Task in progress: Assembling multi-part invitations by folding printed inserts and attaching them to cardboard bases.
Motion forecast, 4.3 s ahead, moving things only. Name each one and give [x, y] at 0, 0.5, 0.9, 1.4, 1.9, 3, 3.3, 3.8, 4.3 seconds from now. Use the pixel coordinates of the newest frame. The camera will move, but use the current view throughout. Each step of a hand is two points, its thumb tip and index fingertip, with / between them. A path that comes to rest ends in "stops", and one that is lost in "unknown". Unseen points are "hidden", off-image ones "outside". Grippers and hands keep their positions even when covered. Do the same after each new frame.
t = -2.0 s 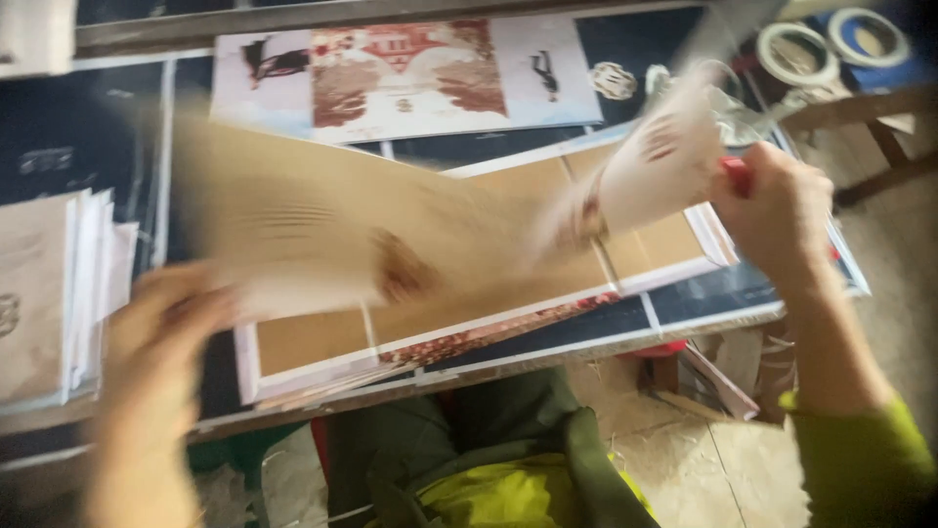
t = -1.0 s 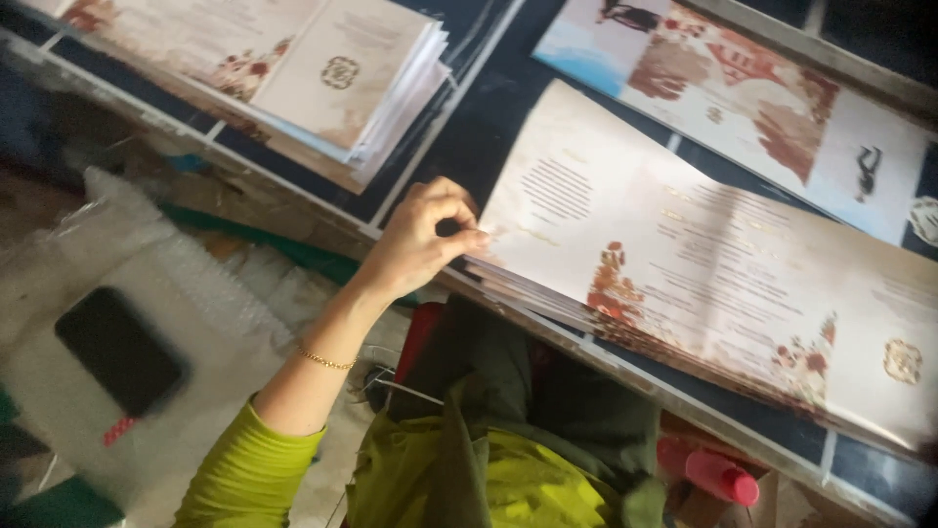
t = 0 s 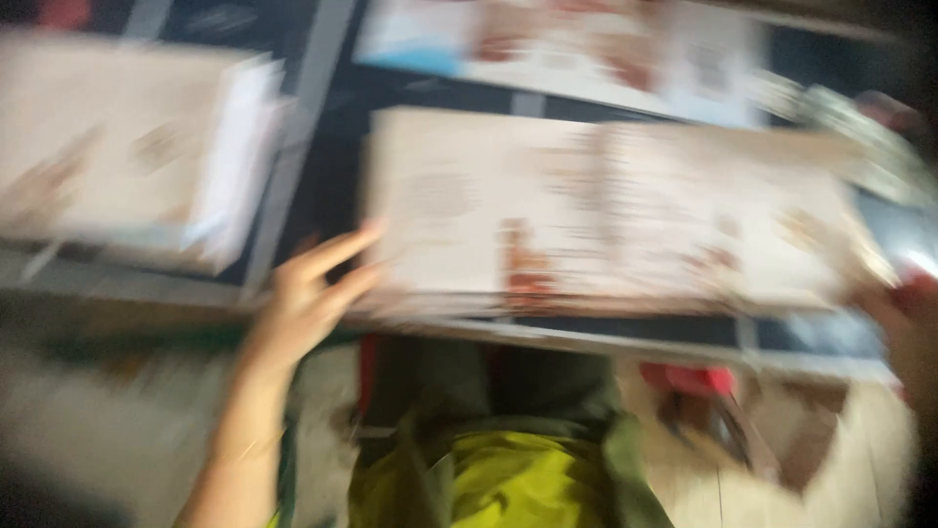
printed floral invitation insert: [608, 217] [596, 222] [602, 218] [564, 215] [571, 209] [604, 223] [612, 213] [602, 214] [617, 216]
red utility knife: [916, 282] [887, 284] [886, 286] [851, 293] [855, 292] [666, 273] [615, 267] [524, 332] [512, 244]
left hand: [380, 276]/[383, 231] [365, 282]/[364, 231] [365, 282]/[357, 226] [767, 242]/[797, 183] [803, 209]/[795, 148] [448, 164]/[426, 124] stops
right hand: [849, 278]/[865, 295] [845, 286]/[868, 308] [843, 284]/[875, 289] [827, 274]/[849, 290] [832, 275]/[848, 286] unknown

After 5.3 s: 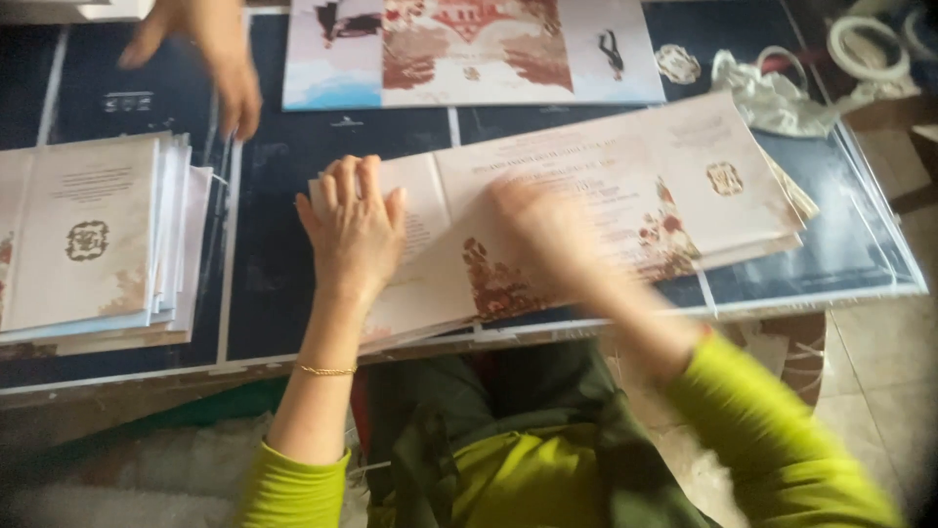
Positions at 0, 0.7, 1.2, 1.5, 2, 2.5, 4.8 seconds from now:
printed floral invitation insert: [564, 217] [559, 188] [564, 192] [559, 196] [551, 215] [566, 219] [564, 207]
red utility knife: hidden [714, 303] [692, 230] [717, 280] [743, 342] hidden [697, 89]
left hand: [400, 192]/[375, 163] [607, 248]/[587, 194] [651, 266]/[637, 206] [652, 262]/[634, 204] [549, 250]/[513, 182] [390, 222]/[349, 184] unknown
right hand: [536, 220]/[520, 184] [678, 236]/[689, 237] [656, 163]/[673, 175] [668, 192]/[687, 209] [692, 234]/[704, 248] [417, 182]/[412, 174] [689, 93]/[701, 88]

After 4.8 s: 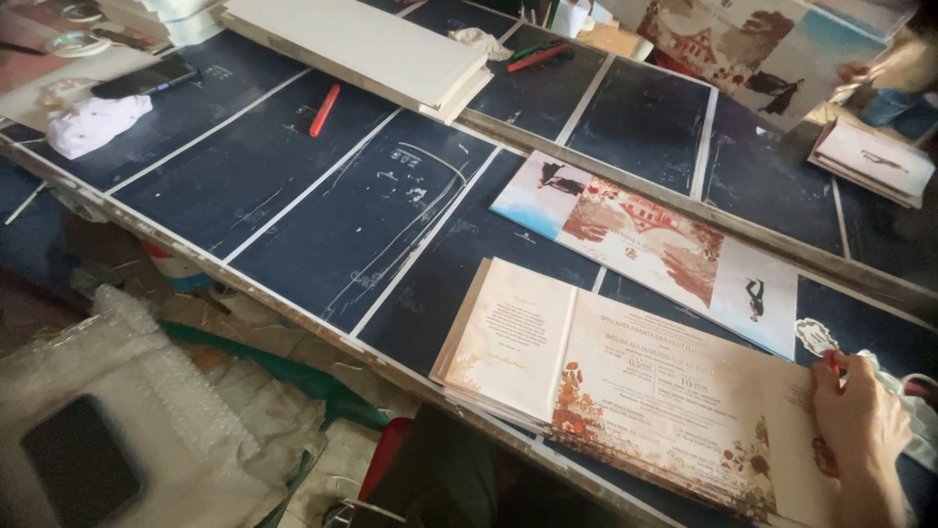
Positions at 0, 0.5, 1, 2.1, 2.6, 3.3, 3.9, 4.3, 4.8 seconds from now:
red utility knife: [835, 367] [833, 365] [837, 371] [800, 356] [804, 355] [801, 361] [804, 358] [803, 355] hidden
right hand: [826, 366]/[839, 368] [820, 365]/[838, 364] [821, 366]/[834, 362] [798, 357]/[801, 347] [796, 355]/[800, 350] [780, 357]/[796, 347] [790, 357]/[796, 351] [789, 356]/[801, 350] [592, 337]/[592, 328]

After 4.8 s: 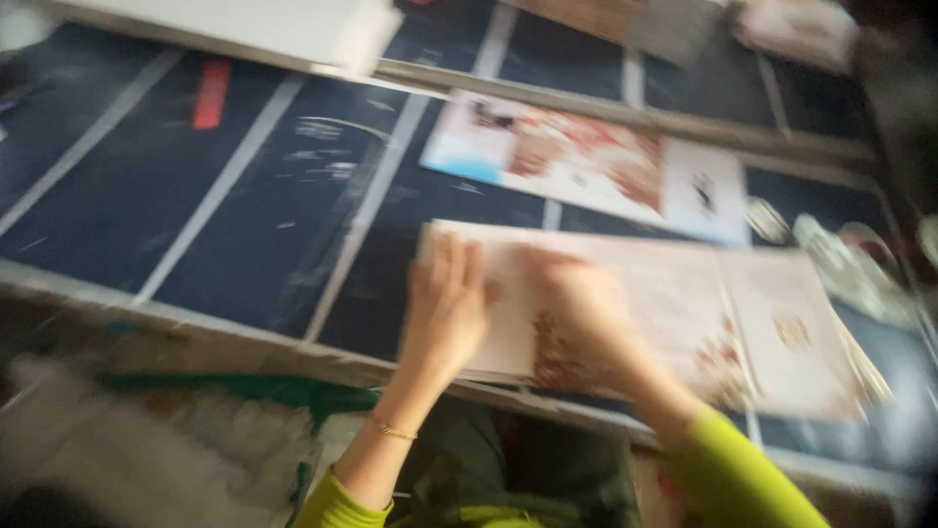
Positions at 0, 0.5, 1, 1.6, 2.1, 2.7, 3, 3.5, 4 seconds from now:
printed floral invitation insert: [638, 320] [623, 317] [617, 314] [627, 317] [640, 302] [627, 313] [633, 319] [648, 316] [632, 317]
right hand: [554, 272]/[552, 262] [752, 286]/[766, 284] [787, 357]/[783, 333] [745, 272]/[743, 252] [546, 251]/[548, 249] [650, 293]/[662, 303] [655, 351]/[672, 308] [573, 304]/[567, 273] [650, 263]/[653, 259]

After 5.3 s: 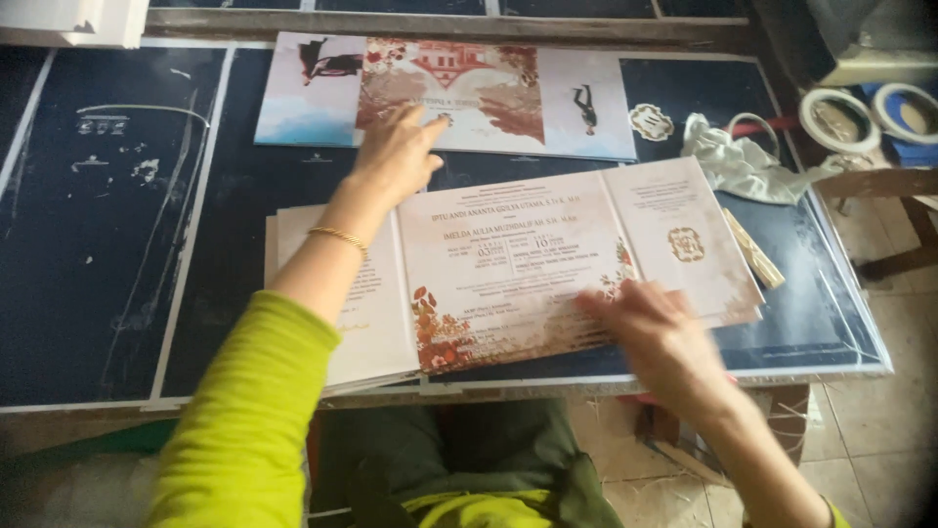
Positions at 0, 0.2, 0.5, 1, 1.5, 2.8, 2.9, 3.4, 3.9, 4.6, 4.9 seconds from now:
red utility knife: hidden [627, 223] [606, 281] [602, 315] [603, 314] [607, 311] [608, 312] [652, 386] [700, 366] [764, 255] [795, 332]
cardboard invitation cover with printed front: [448, 97] [448, 97] [448, 95] [453, 96] [446, 51] outside outside [492, 280] [495, 271] [521, 263] [509, 266]
left hand: [439, 163]/[450, 125] [444, 157]/[450, 140] [446, 150]/[448, 152] [439, 139]/[435, 157] [445, 64]/[450, 59] outside outside [449, 201]/[458, 185] [478, 204]/[488, 183] [311, 311]/[258, 265] [339, 247]/[312, 205]
right hand: [627, 299]/[596, 286] [558, 216]/[526, 219] [532, 271]/[497, 273] [555, 318]/[516, 304] [549, 321]/[516, 302] [539, 320]/[517, 297] [544, 317]/[519, 296] [577, 361]/[574, 334] [611, 338]/[613, 318] [742, 256]/[752, 267] [678, 290]/[680, 286]

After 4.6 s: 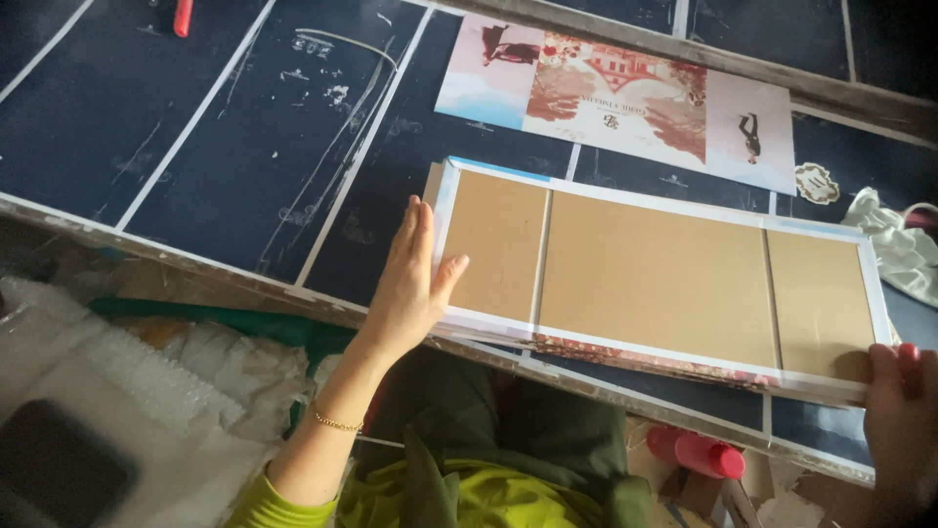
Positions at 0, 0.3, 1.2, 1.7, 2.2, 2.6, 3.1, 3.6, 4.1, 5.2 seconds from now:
red utility knife: [907, 356] [932, 444] [720, 380] [893, 432] [843, 486] [884, 447] [821, 479] [932, 434] [870, 410] [647, 176]
cardboard invitation cover with printed front: [655, 279] [656, 276] [656, 285] [625, 286] [631, 291] [622, 263] [628, 259] [631, 263] [647, 277] [651, 261]
left hand: [458, 258]/[425, 202] [495, 209]/[483, 165] [685, 235]/[694, 211] [812, 245]/[809, 220] [716, 233]/[708, 209] [682, 189]/[665, 187] [689, 184]/[671, 186] [690, 191]/[678, 191] [617, 214]/[624, 179] [484, 215]/[474, 172]
right hand: [880, 349]/[887, 364] [800, 360]/[804, 356] [624, 363]/[629, 352] [831, 387]/[844, 369] [787, 421]/[804, 416] [831, 445]/[852, 410] [842, 438]/[835, 398] [920, 441]/[930, 428] [870, 411]/[887, 390] [555, 165]/[564, 162]

